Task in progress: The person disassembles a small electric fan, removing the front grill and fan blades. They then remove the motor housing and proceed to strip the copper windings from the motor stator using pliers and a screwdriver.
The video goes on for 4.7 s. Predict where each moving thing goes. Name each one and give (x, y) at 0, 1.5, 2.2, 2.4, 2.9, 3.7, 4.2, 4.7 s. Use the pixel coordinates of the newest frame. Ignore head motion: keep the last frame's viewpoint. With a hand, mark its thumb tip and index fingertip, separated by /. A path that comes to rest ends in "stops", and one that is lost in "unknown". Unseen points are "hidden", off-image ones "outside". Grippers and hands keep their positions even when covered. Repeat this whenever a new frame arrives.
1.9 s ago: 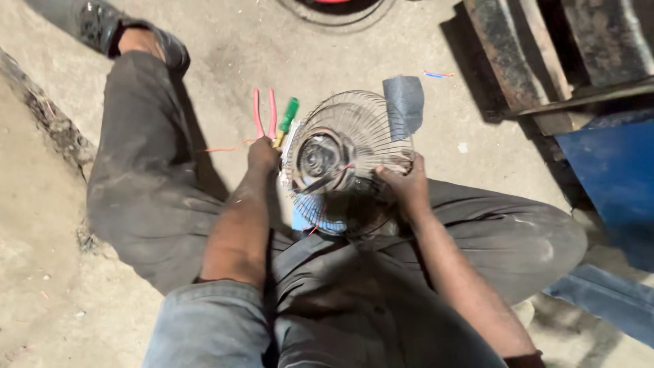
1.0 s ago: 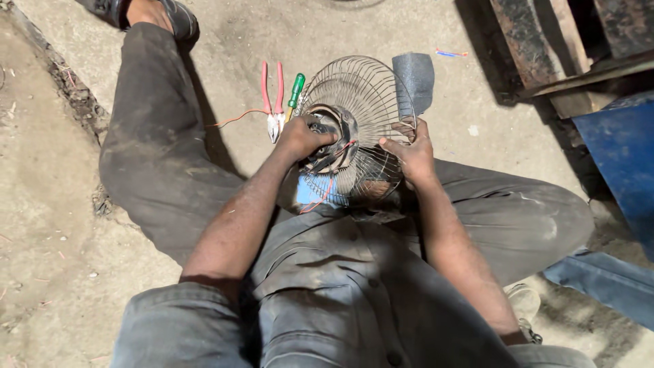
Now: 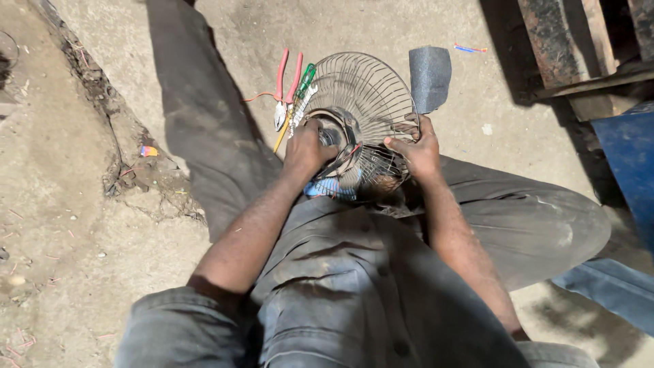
wire fan grill with motor housing: (353, 127) (355, 138) (355, 136) (355, 131) (352, 134) (356, 134) (355, 130) (334, 105)
round black motor cap: (326, 137) (319, 54) (318, 42) stops
four-blade fan propeller: (360, 128) hidden (361, 140) (359, 139) (352, 138) (355, 139) (366, 133) (348, 103)
motor rotor with end plate and wires: hidden (347, 142) (342, 135) (345, 129) (340, 128) (342, 129) (339, 118) hidden
left hand: (335, 149)/(317, 123) (314, 50)/(312, 46) (334, 106)/(339, 108) (338, 129)/(342, 119) (335, 129)/(339, 118) (342, 126)/(334, 114) (352, 157)/(326, 106) (316, 106)/(285, 74)
right hand: (388, 140)/(404, 117) (403, 145)/(422, 138) (398, 145)/(415, 140) (396, 143)/(408, 139) (391, 142)/(403, 137) (393, 143)/(404, 138) (395, 133)/(407, 135) (367, 101)/(384, 83)

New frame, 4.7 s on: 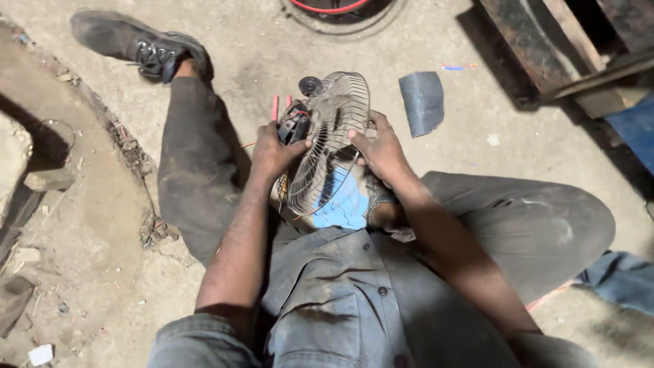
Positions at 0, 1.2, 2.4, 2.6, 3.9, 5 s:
wire fan grill with motor housing: (325, 141) (351, 160) (345, 161) stops
left hand: (309, 144)/(280, 120) (356, 182)/(360, 183) (383, 195)/(380, 205) (385, 197)/(384, 200) (310, 158)/(310, 154) (354, 173)/(349, 171)
right hand: (353, 134)/(369, 115) (394, 165)/(413, 151) (359, 170)/(359, 173) (363, 171)/(360, 172) (366, 177)/(364, 183) (360, 178)/(354, 186)

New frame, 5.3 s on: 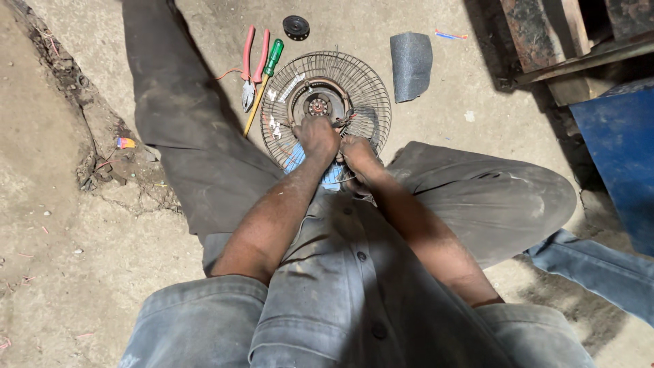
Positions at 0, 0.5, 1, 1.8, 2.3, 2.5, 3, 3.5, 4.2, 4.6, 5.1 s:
wire fan grill with motor housing: (325, 112) (325, 112) (324, 113) (325, 111) (326, 112) (325, 113) (323, 96) (291, 81) (310, 102) (239, 53) (215, 30)
four-blade fan propeller: hidden hidden hidden hidden hidden hidden (340, 95) (323, 103) (340, 121) (420, 138) (420, 146)
motor rotor with end plate and wires: (318, 107) (318, 103) (318, 105) (318, 107) (321, 109) (323, 110) (306, 82) (299, 94) (319, 111) (383, 117) (398, 107)
left hand: (329, 133)/(327, 129) (336, 129)/(329, 125) (331, 134)/(328, 120) (335, 133)/(331, 118) (334, 122)/(314, 100) (342, 128)/(315, 101) (322, 95)/(288, 67) (255, 65)/(263, 78) (273, 53)/(277, 70) (170, 33)/(199, 74) (126, 25)/(162, 31)
right hand: (339, 141)/(334, 148) (333, 190)/(324, 184) (355, 121)/(359, 103) (394, 124)/(411, 120) (387, 121)/(384, 131) (386, 122)/(384, 132) (385, 106)/(380, 101) (343, 98)/(361, 79) (335, 123)/(366, 96) (408, 133)/(418, 107) (424, 122)/(411, 122)

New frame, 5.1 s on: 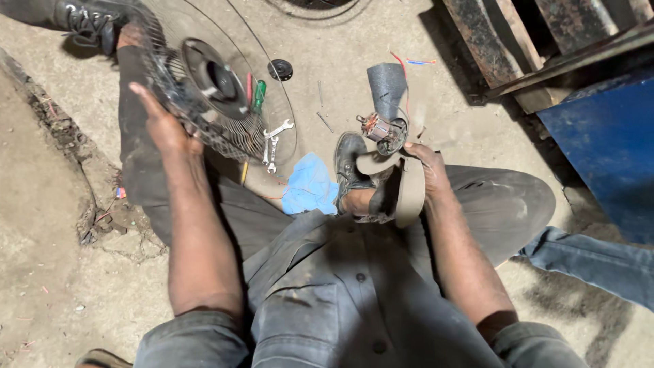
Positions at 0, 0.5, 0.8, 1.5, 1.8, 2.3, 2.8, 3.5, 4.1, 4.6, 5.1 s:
wire fan grill with motor housing: (209, 82) (205, 32) (210, 37) (237, 73) stops
four-blade fan propeller: (407, 164) (416, 150) (409, 135) (397, 135) (405, 137) (396, 153) (379, 147) (364, 147) (367, 159) (367, 153) (372, 137)
motor rotor with end plate and wires: (382, 131) (381, 155) (373, 151) (345, 145) (352, 155) (356, 175) (352, 165) (346, 164) (347, 166) (340, 162) (341, 160)
left hand: (128, 86)/(159, 86) (169, 71)/(200, 50) (186, 86)/(214, 64) (257, 123)/(265, 127) (350, 156)/(348, 150) (351, 187)/(357, 176) (344, 179)/(337, 159) (349, 171)/(329, 169) (347, 188)/(338, 183) (335, 172)/(328, 164) (330, 168)/(326, 159)
right hand: (408, 142)/(396, 143) (408, 158)/(402, 156) (405, 156)/(394, 155) (387, 134)/(370, 135) (398, 140)/(378, 119) (389, 153)/(385, 146) (372, 144)/(374, 148) (361, 146)/(363, 144) (361, 152)/(362, 140) (359, 141)/(366, 140) (367, 134)/(370, 132)

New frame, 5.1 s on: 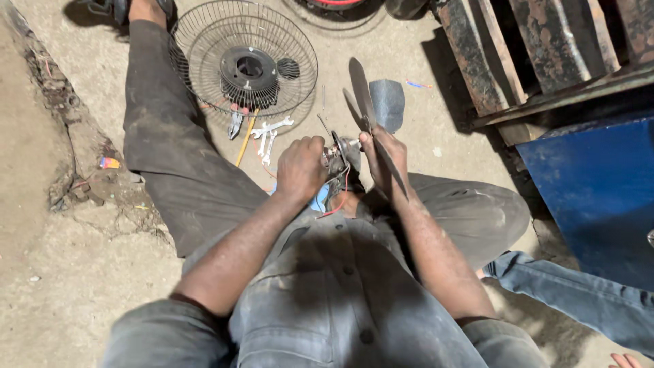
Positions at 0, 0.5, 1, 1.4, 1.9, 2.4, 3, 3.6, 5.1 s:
four-blade fan propeller: (370, 131) (375, 135) (437, 98) (385, 106) (354, 83) (334, 82) stops
motor rotor with end plate and wires: (334, 156) (334, 155) (311, 153) (254, 143) (255, 136) (259, 140) (271, 133) (314, 149) (318, 112)
gray sandpaper sheet: (386, 103) (386, 103) (386, 103) (386, 103) (386, 103) (387, 115) (419, 92) (361, 103) (349, 157)
left hand: (322, 164)/(319, 154) (328, 173)/(322, 166) (317, 179)/(313, 173) (271, 168)/(268, 158) (274, 157)/(271, 144) (278, 162)/(276, 146) (288, 152)/(275, 125) (290, 158)/(287, 143) (298, 118)/(295, 104)
right hand: (363, 135)/(366, 134) (366, 139)/(367, 128) (426, 103)/(426, 101) (391, 117)/(386, 107) (355, 104)/(351, 92) (391, 92)/(414, 76) (426, 86)/(428, 70) (363, 150)/(331, 141) (335, 121)/(332, 118)

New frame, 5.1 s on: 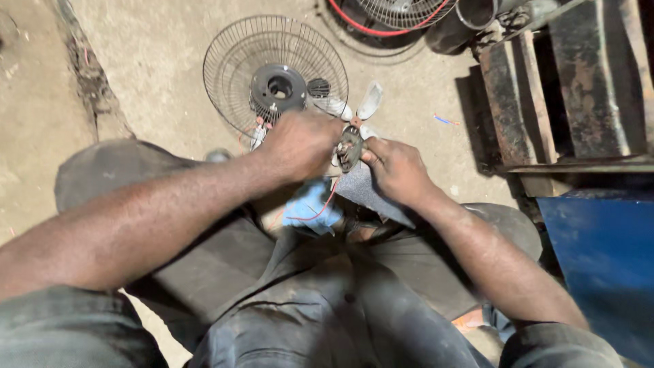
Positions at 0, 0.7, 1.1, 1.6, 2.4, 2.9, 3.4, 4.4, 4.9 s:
motor rotor with end plate and wires: (346, 149) (351, 152) (357, 147) (358, 144) (359, 152) (343, 156) (346, 161) (340, 147) (345, 142)
gray sandpaper sheet: (368, 192) (372, 207) (371, 202) (373, 189) (355, 206) (364, 187) (360, 185) (358, 185) (358, 175)
left hand: (326, 152)/(325, 139) (328, 151)/(320, 142) (335, 141)/(340, 130) (333, 153)/(333, 138) (340, 149)/(341, 136) (329, 171)/(319, 160) (327, 177)/(322, 170) (320, 159)/(331, 139) (330, 166)/(329, 141)
right hand: (361, 159)/(359, 155) (362, 152)/(359, 153) (369, 154)/(370, 157) (374, 155)/(374, 153) (368, 152)/(367, 163) (364, 164)/(364, 165) (376, 166)/(368, 159) (364, 147)/(362, 151) (370, 146)/(368, 142)

